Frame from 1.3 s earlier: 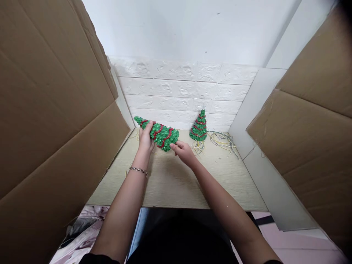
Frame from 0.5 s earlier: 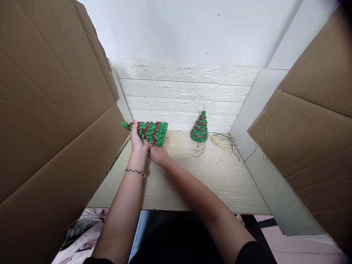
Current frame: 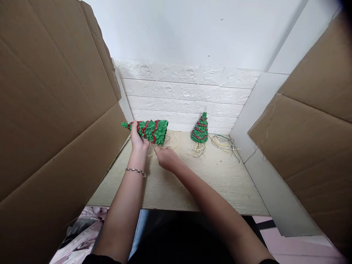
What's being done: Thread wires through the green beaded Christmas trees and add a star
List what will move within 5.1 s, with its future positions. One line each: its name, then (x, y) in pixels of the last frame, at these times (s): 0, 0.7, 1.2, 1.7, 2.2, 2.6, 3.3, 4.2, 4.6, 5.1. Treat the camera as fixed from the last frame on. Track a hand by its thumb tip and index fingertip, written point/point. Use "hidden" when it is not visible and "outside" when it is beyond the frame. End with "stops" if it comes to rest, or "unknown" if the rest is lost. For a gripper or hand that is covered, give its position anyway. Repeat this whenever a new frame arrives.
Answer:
large green beaded Christmas tree: (150, 131) (154, 133) (157, 135) (157, 136) (157, 135) (155, 135) (157, 136) (160, 137) stops
thin yellow wire: (163, 147) (170, 140) (185, 151) (184, 151) (181, 151) (179, 154) stops
left hand: (135, 120)/(140, 123) (146, 121)/(144, 125) (151, 122)/(148, 124) (153, 122)/(149, 125) (151, 122)/(148, 125) (149, 122)/(145, 125) (152, 122)/(148, 126) (157, 123)/(152, 125) (159, 124)/(153, 126) (160, 124)/(154, 126)
right hand: (159, 154)/(156, 152) (177, 141)/(174, 140) (178, 140)/(176, 139) (177, 140)/(175, 139) (176, 141)/(175, 140) (175, 142)/(173, 143) stops

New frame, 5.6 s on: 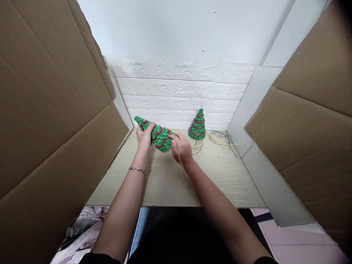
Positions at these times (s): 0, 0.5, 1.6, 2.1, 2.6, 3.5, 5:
thin yellow wire: (179, 154) (177, 157) (175, 149) (171, 143) (166, 141) hidden hidden
right hand: (172, 140)/(168, 137) (165, 143)/(170, 129) (167, 143)/(174, 149) (166, 143)/(172, 149) (164, 145)/(170, 152) (165, 142)/(170, 151) (173, 134)/(174, 143)

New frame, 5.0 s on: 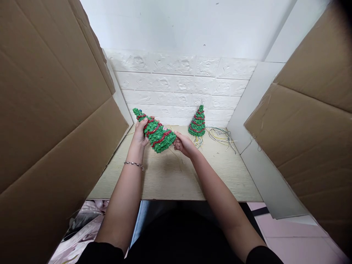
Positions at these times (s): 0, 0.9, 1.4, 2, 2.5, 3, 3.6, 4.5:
large green beaded Christmas tree: (156, 134) (153, 133) (147, 130) (144, 129) (146, 130) (152, 132) stops
thin yellow wire: hidden hidden (166, 142) (166, 142) (168, 140) (183, 127) (169, 135) (169, 134)
left hand: (148, 118)/(153, 119) (148, 116)/(146, 118) (132, 118)/(139, 121) (128, 120)/(135, 123) (131, 119)/(136, 121) (144, 117)/(144, 118) (142, 117)/(139, 119) (146, 118)/(143, 119)
right hand: (173, 130)/(174, 139) (168, 134)/(170, 147) (166, 139)/(164, 138) (175, 142)/(172, 140) (174, 141)/(173, 143) (189, 127)/(185, 128) (172, 134)/(169, 135) (171, 135)/(170, 137)

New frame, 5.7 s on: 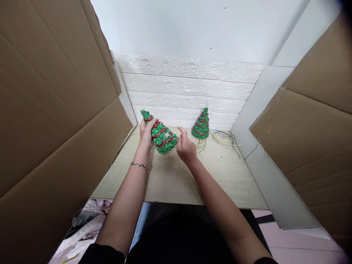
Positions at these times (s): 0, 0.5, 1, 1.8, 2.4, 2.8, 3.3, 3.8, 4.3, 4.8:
large green beaded Christmas tree: (161, 135) (160, 135) (150, 131) (155, 131) (156, 132) (160, 134) (156, 133) (159, 134) stops
thin yellow wire: (177, 136) (176, 134) (176, 128) (177, 127) (179, 131) (174, 132) (179, 130) (174, 135) (172, 137) hidden
left hand: (156, 119)/(153, 119) (157, 119)/(153, 120) (139, 119)/(142, 122) (143, 118)/(147, 122) (149, 118)/(148, 121) (156, 119)/(152, 119) (149, 118)/(147, 120) (153, 119)/(150, 120) stops
right hand: (180, 138)/(177, 128) (178, 137)/(176, 129) (180, 136)/(180, 128) (182, 133)/(181, 126) (190, 133)/(182, 128) (181, 138)/(172, 132) (189, 128)/(189, 128) (176, 135)/(175, 135) (171, 138)/(170, 139) (173, 136)/(173, 139)

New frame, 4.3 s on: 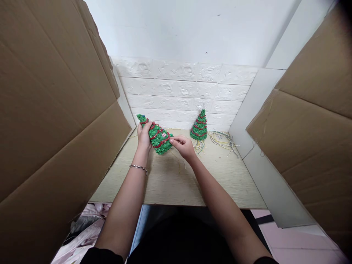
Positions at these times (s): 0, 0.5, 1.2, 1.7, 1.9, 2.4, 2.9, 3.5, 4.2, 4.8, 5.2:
large green beaded Christmas tree: (157, 137) (158, 137) (159, 138) (156, 138) (157, 137) (161, 133) (160, 130) (148, 129) (152, 133) (155, 135) (159, 137)
thin yellow wire: hidden hidden hidden hidden hidden hidden hidden hidden (168, 136) (186, 140) (190, 150)
left hand: (153, 122)/(149, 122) (154, 122)/(151, 123) (156, 123)/(153, 123) (150, 122)/(152, 122) (148, 120)/(154, 121) (152, 120)/(153, 118) (148, 118)/(152, 117) (136, 118)/(142, 121) unknown
right hand: (170, 140)/(169, 141) (172, 139)/(171, 141) (170, 140)/(172, 142) (171, 136)/(175, 148) (171, 136)/(175, 146) (174, 136)/(176, 145) (172, 137)/(174, 145) (181, 131)/(176, 134) (171, 142)/(170, 144) (180, 129)/(181, 133) (181, 127)/(183, 130)

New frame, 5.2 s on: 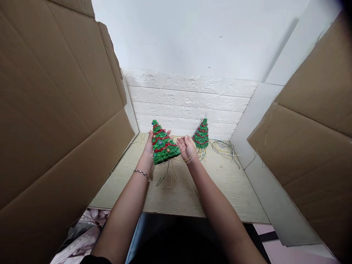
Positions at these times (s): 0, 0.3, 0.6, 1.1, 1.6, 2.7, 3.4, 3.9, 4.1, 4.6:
large green beaded Christmas tree: (162, 144) (165, 146) (165, 147) (171, 156) (164, 141) (161, 138) (162, 138) (162, 138) (162, 138) (165, 138)
thin yellow wire: (192, 158) (198, 162) (196, 167) (198, 186) (199, 152) (176, 143) (176, 144) (175, 146) (174, 145) (172, 143)
left hand: (152, 128)/(164, 131) (157, 129)/(168, 134) (157, 130)/(169, 134) (168, 139)/(175, 143) (158, 127)/(163, 132) (162, 127)/(157, 129) (160, 126)/(156, 128) (160, 127)/(155, 129) (161, 127)/(156, 128) (165, 129)/(160, 129)
right hand: (184, 135)/(185, 137) (185, 136)/(186, 136) (183, 138)/(180, 138) (185, 136)/(182, 135) (219, 131)/(212, 129) (172, 141)/(170, 142) (174, 142)/(172, 145) (173, 143)/(172, 148) (172, 144)/(170, 147) (170, 144)/(168, 144)

